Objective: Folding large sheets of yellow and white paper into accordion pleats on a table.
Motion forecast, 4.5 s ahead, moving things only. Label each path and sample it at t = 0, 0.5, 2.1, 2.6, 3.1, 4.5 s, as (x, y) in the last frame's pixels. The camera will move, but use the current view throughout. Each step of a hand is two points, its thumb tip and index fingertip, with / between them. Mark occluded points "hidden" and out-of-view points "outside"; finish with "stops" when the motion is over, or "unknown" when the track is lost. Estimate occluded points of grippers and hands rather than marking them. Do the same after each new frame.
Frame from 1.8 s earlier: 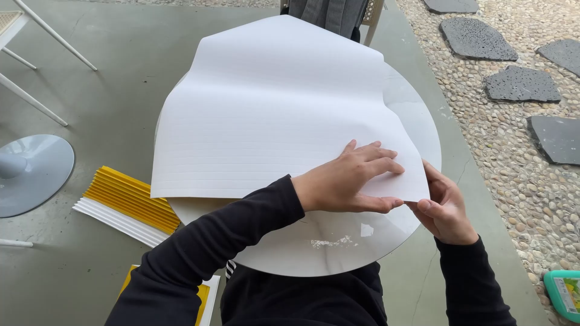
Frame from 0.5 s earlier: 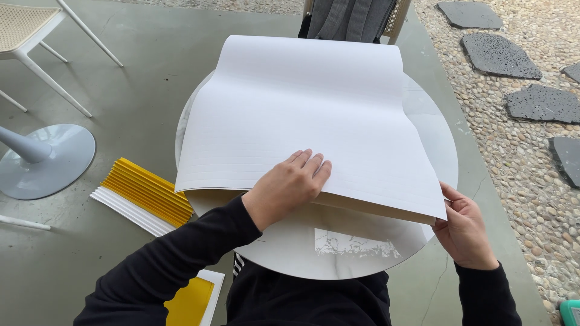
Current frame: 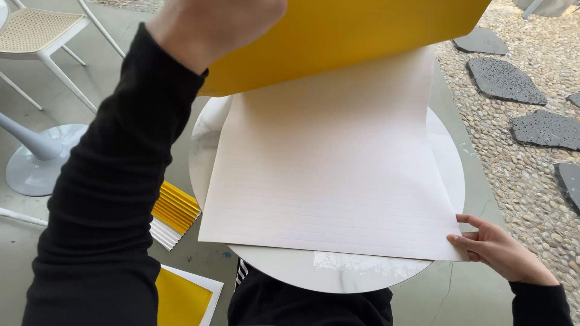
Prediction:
large yellow and white paper sheet: hidden hidden (88, 237) (125, 268) (157, 294) (195, 306)
large yellow and white paper sheet: (331, 158) (341, 222) (320, 172) (327, 172) (324, 161) (338, 119)
right hand: (451, 237)/(448, 220) (428, 143)/(488, 91) (254, 220)/(247, 175) (255, 210)/(255, 169) (251, 191)/(255, 157) (346, 191)/(343, 183)

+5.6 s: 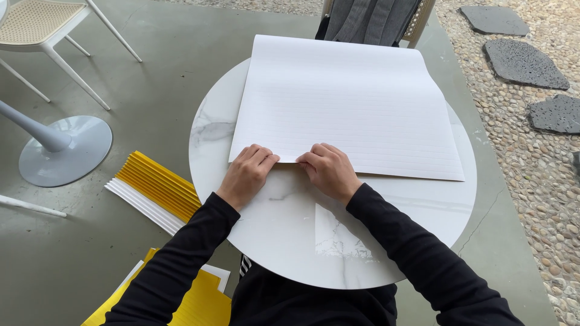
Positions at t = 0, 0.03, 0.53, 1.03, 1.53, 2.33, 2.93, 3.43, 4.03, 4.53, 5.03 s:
large yellow and white paper sheet: (343, 102) (344, 103) (343, 105) (356, 94) (340, 104) (330, 98) (326, 96) (325, 96) (323, 101) (328, 107) (332, 107)
left hand: (276, 162)/(276, 162) (276, 163)/(275, 162) (254, 169)/(250, 168) (263, 180)/(257, 173) (278, 182)/(280, 167) (332, 176)/(327, 178) (350, 176)/(346, 176) (370, 183)/(363, 179) (376, 184)/(369, 184) (384, 196)/(378, 192) (323, 186)/(319, 181)
right hand: (300, 163)/(301, 163) (300, 165)/(300, 164) (293, 171)/(295, 168) (308, 176)/(309, 177) (281, 175)/(282, 174) (336, 177)/(336, 173) (355, 177)/(357, 173) (379, 184)/(382, 179) (410, 194)/(410, 192) (419, 195)/(411, 196) (360, 185)/(360, 185)

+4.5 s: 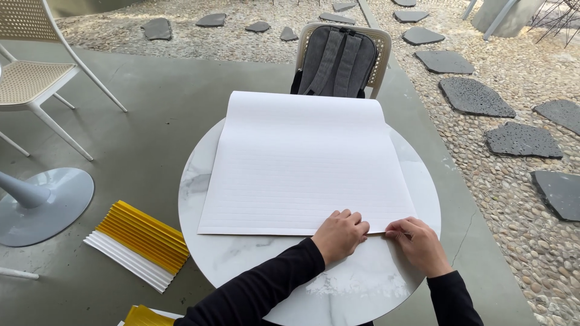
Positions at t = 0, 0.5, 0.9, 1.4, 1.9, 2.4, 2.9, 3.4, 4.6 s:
large yellow and white paper sheet: (306, 157) (310, 158) (312, 157) (315, 154) (315, 153) (319, 153) stops
left hand: (364, 235)/(359, 232) (307, 232)/(304, 227) (304, 227)/(299, 225) (284, 226)/(281, 223) (247, 222)/(242, 224) (288, 228)/(291, 217) (294, 215)/(289, 215) (327, 242)/(318, 220) (247, 225)/(239, 202)
right hand: (395, 232)/(388, 233) (341, 228)/(342, 227) (322, 224)/(325, 224) (301, 223)/(305, 222) (300, 218)/(305, 223) (299, 219)/(304, 219) (326, 222)/(334, 222) (323, 218)/(337, 210) (310, 239)/(313, 215)

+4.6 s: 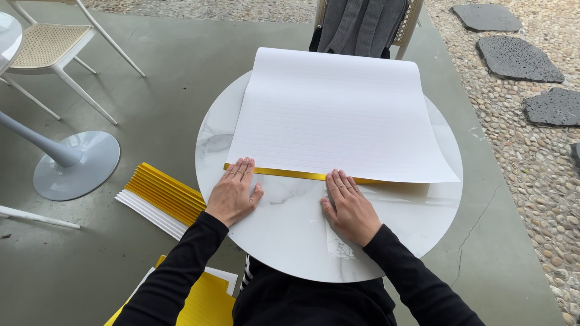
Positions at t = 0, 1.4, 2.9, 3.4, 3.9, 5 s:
large yellow and white paper sheet: (335, 110) (321, 114) stops
left hand: (260, 185)/(253, 164) (305, 198)/(299, 181) (318, 203)/(314, 183) (317, 204)/(313, 184) (327, 202)/(321, 181) (325, 187)/(324, 183)
right hand: (321, 200)/(326, 178) (386, 187)/(398, 176) (323, 208)/(325, 182) (390, 198)/(393, 175) (336, 210)/(335, 186) (383, 193)/(385, 175)

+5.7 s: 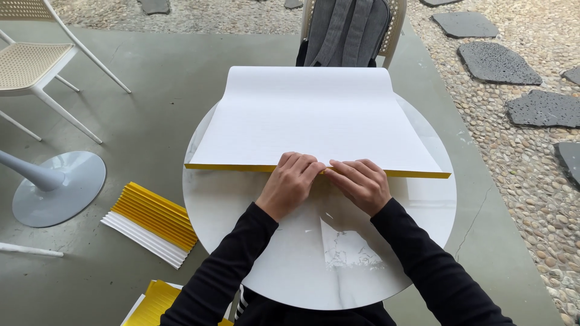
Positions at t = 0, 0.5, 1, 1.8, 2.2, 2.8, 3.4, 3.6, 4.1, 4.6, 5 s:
large yellow and white paper sheet: (313, 115) (313, 116) (315, 117) (332, 121) (332, 119) (323, 123) (309, 127) (315, 126) (325, 128) (319, 124) (317, 126)
left hand: (318, 172)/(322, 169) (314, 177)/(317, 173) (303, 175)/(311, 171) (250, 178)/(250, 176) (163, 162)/(167, 165) (304, 182)/(306, 181) (280, 183)/(286, 188) (288, 181)/(292, 183) (254, 194)/(262, 192) (270, 195)/(262, 182) (306, 191)/(312, 187)
right hand: (330, 177)/(325, 171) (325, 179)/(321, 175) (328, 175)/(326, 173) (326, 180)/(324, 179) (332, 174)/(332, 173) (338, 183)/(335, 178) (454, 184)/(452, 180) (456, 182)/(465, 171) (332, 196)/(325, 192) (326, 192)/(321, 190) (396, 188)/(391, 183)

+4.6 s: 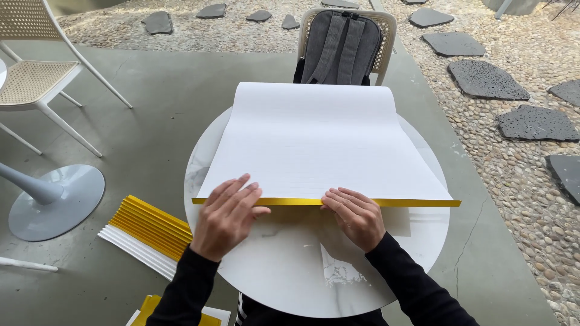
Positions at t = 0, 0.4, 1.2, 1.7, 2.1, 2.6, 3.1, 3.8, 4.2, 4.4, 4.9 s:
large yellow and white paper sheet: (319, 139) (317, 140) (316, 140) (311, 129) (320, 43) (340, 96) (314, 149) (311, 148) (313, 144) (314, 144) (320, 144)
left hand: (272, 205)/(264, 192) (307, 202)/(312, 198) (295, 198)/(304, 193) (319, 173)/(321, 165) outside/(238, 5) (245, 173)/(248, 156) (292, 222)/(298, 218) (299, 211)/(298, 209) (279, 211)/(276, 209) (277, 213)/(274, 210) (258, 212)/(254, 211)
right hand: (325, 203)/(321, 201) (393, 199)/(388, 194) (450, 188)/(458, 178) (432, 169)/(483, 152) (356, 169)/(340, 171) (413, 150)/(421, 145) (392, 146)/(414, 121) (305, 212)/(302, 208) (314, 208)/(309, 206) (293, 215)/(290, 209) (293, 208)/(289, 206)

